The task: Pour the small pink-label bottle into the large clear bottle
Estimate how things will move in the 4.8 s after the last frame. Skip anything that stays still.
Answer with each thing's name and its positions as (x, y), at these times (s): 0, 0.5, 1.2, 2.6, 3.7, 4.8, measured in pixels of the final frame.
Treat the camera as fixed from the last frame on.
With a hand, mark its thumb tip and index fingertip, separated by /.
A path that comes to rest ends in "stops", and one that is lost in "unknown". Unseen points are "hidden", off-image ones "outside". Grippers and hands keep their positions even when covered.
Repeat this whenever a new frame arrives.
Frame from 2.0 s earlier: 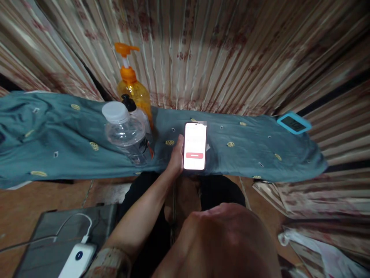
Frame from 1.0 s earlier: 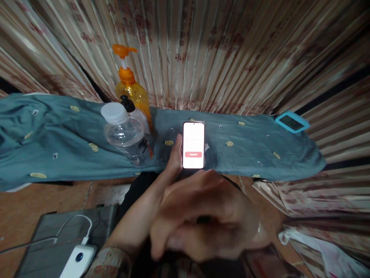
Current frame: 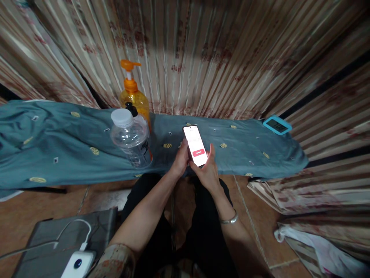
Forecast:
smartphone: (195, 145) (242, 147) (272, 151) (275, 151) (272, 155) (272, 155)
large clear bottle: (132, 142) (132, 142) (132, 142) (132, 142) (131, 142) (155, 138)
white bottle cap: (121, 117) (121, 117) (121, 117) (121, 117) (125, 120) (155, 119)
left hand: (185, 137)/(198, 140) (181, 138)/(185, 137) (181, 138)/(186, 138) (187, 144)/(186, 142) (151, 147)/(103, 130) (169, 147)/(141, 127)
right hand: (191, 162)/(212, 144) (236, 158)/(257, 150) (266, 157)/(283, 155) (258, 151)/(273, 145) (182, 164)/(183, 167) (183, 161)/(183, 163)

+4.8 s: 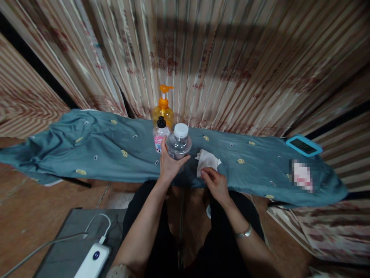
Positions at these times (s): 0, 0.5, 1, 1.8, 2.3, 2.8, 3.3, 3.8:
right hand: (202, 171)/(200, 173) (190, 135)/(193, 125) (174, 135)/(179, 128) (174, 138)/(179, 124) (177, 135)/(189, 133) (175, 139)/(183, 126) (176, 139)/(184, 131) (182, 141)/(178, 130)

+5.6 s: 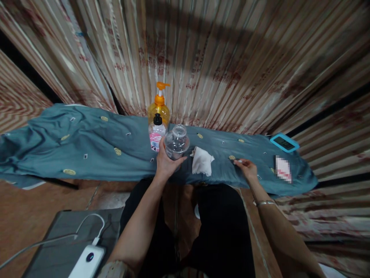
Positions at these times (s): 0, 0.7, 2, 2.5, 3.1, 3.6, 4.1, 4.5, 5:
small pink-label bottle: (156, 137) (156, 137) (191, 140) (190, 141) (204, 152) stops
black bottle cap: (157, 119) (157, 119) (197, 125) (195, 125) (217, 134) stops
left hand: (184, 157)/(165, 136) (183, 157)/(166, 138) (182, 151)/(163, 134) (183, 155)/(156, 133) (210, 170)/(191, 143) (212, 161)/(200, 141) stops
right hand: (236, 157)/(237, 160) (234, 153)/(239, 150) (192, 128)/(203, 131) (190, 129)/(193, 128) (211, 138)/(210, 138) (210, 139)/(213, 132) (213, 140)/(218, 135) (213, 140)/(216, 135) (216, 138)/(215, 131)

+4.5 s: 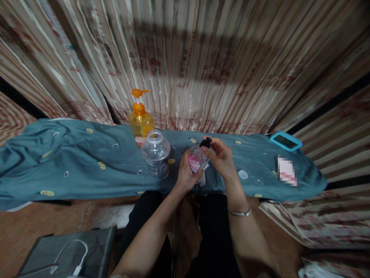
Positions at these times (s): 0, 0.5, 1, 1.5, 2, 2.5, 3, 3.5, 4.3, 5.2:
black bottle cap: (206, 143) (205, 143) (206, 142) (206, 141) (222, 135) (230, 164) (230, 167) stops
left hand: (202, 170)/(190, 149) (202, 170)/(190, 149) (202, 170)/(190, 149) (202, 170)/(189, 149) (203, 170)/(190, 148) (200, 171)/(189, 149) (199, 173)/(185, 149) (201, 172)/(189, 154) (205, 173)/(192, 153) (171, 190)/(167, 181)
right hand: (200, 148)/(205, 142) (203, 146)/(202, 138) (202, 147)/(203, 138) (201, 146)/(205, 141) (222, 138)/(217, 138) (226, 164)/(229, 164) (228, 164)/(233, 159) (197, 169)/(210, 153) (208, 170)/(215, 158) (227, 178)/(233, 166)

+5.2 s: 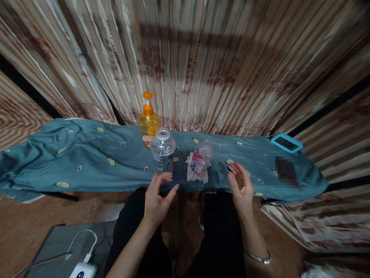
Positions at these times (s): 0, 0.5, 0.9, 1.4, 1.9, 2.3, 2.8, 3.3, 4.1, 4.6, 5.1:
large clear bottle: (164, 153) (164, 151) (169, 156) (213, 171) (260, 171) (251, 172) (235, 175) (233, 177) (244, 182) (246, 187) (248, 187)
small pink-label bottle: (201, 158) (201, 158) (201, 158) (201, 158) (201, 157) (203, 156) (202, 150) (201, 150) (206, 152) stops
left hand: (176, 183)/(172, 175) (173, 159)/(157, 145) (180, 166)/(165, 147) (238, 201)/(220, 168) (196, 163)/(187, 140) (204, 167)/(200, 148) (203, 159)/(198, 147) (201, 160)/(195, 147) (205, 161)/(200, 148) (208, 164)/(203, 151) (207, 164)/(202, 152)
right hand: (229, 174)/(234, 163) (188, 191)/(187, 180) (194, 188)/(188, 180) (230, 196)/(213, 190) (266, 199)/(236, 179) (263, 194)/(239, 181) (250, 191)/(236, 184) (249, 194)/(238, 186) (267, 202)/(255, 194) (269, 219)/(260, 204) (266, 220)/(260, 204)

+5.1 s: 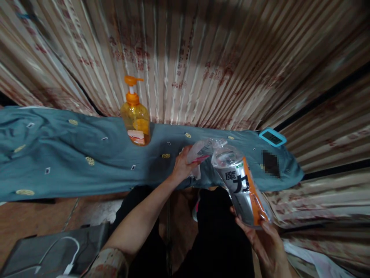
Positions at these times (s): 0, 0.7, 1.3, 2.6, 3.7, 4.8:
large clear bottle: (240, 185) (244, 183) (247, 184) (249, 184) (248, 183) (243, 186)
right hand: (258, 219)/(251, 201) (265, 212)/(256, 195) (268, 212)/(258, 196) (269, 211)/(258, 199) (268, 210)/(258, 197) (263, 215)/(255, 201)

